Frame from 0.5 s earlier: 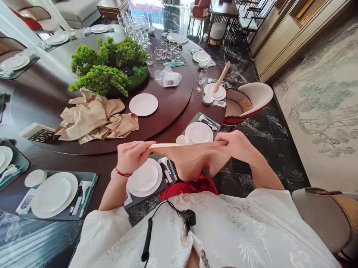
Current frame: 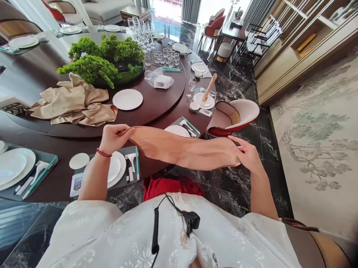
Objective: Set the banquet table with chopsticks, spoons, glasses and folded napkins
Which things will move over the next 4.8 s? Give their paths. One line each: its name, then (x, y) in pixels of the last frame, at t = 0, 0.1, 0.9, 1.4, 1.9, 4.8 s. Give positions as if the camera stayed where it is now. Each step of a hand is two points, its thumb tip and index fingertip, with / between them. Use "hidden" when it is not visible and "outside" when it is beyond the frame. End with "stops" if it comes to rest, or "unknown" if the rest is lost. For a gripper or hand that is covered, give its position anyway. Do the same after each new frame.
beige cloth napkin: (185, 150) (189, 149) (171, 161) (135, 131) (134, 102) (99, 39)
right hand: (227, 147)/(224, 144) (223, 151)/(216, 147) (169, 141)/(172, 141) (163, 121)/(173, 123) (150, 75)/(151, 67) (113, 15)/(116, 23)

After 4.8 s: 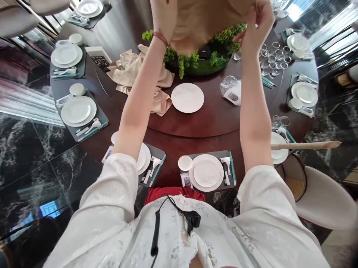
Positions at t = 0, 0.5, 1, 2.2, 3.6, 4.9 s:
beige cloth napkin: (207, 21) (187, 110) (188, 114) (189, 118) (189, 117) (184, 131)
left hand: outside/(183, 1) (173, 133)/(171, 134) (172, 137)/(171, 139) (176, 137)/(174, 137) (172, 129)/(168, 129) (170, 135)/(168, 136)
right hand: outside/(251, 4) (201, 136)/(200, 136) (199, 139)/(198, 139) (201, 141)/(201, 141) (203, 135)/(203, 136) (200, 136)/(199, 138)

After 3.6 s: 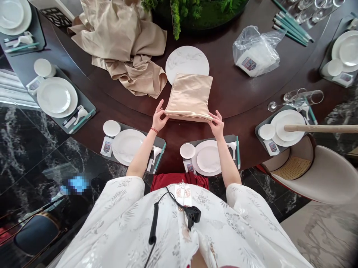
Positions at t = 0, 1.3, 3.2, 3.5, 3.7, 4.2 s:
beige cloth napkin: (189, 98) (185, 116) (189, 126) (188, 116) (186, 113) (181, 113)
left hand: (169, 115)/(165, 115) (168, 121)/(166, 122) (184, 125)/(183, 120) (182, 114)/(182, 112) unknown
right hand: (207, 120)/(207, 120) (203, 121)/(202, 122) (189, 115)/(187, 117) (192, 107)/(190, 110) (189, 117)/(193, 115) (187, 120)/(182, 119)

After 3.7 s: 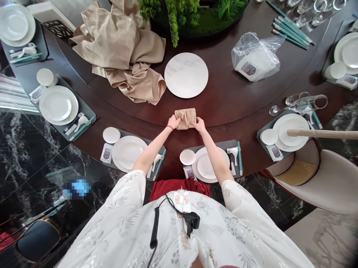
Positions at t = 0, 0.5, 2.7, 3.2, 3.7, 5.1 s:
beige cloth napkin: (186, 118) (181, 118) (217, 173) (213, 170) stops
right hand: (189, 122)/(193, 120) (187, 125)/(182, 125) (213, 171)/(212, 168) stops

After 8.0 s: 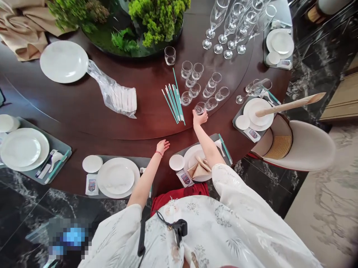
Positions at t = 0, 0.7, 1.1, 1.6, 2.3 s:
dark wooden turntable: (134, 52) (138, 62) (141, 63) (136, 67) (139, 68)
small clear glass tumbler: (200, 109) (208, 132) stops
clear stemmed glass: hidden (235, 81) (235, 81) (207, 100) (196, 144)
left hand: (166, 138)/(166, 139) (161, 135)/(163, 134) (156, 134)/(157, 134) (140, 135)/(141, 136) (131, 135)/(132, 134)
right hand: (194, 110)/(204, 109) (205, 136)/(214, 126) (215, 116)/(223, 108) (201, 96)/(205, 94) (193, 137)/(193, 137)

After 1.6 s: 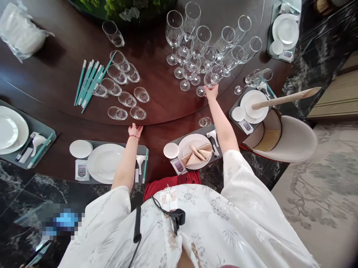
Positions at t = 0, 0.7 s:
clear stemmed glass: (208, 83) (193, 131)
left hand: (134, 122)/(134, 123) (123, 121)/(125, 121)
right hand: (200, 84)/(204, 82) (189, 127)/(189, 127)

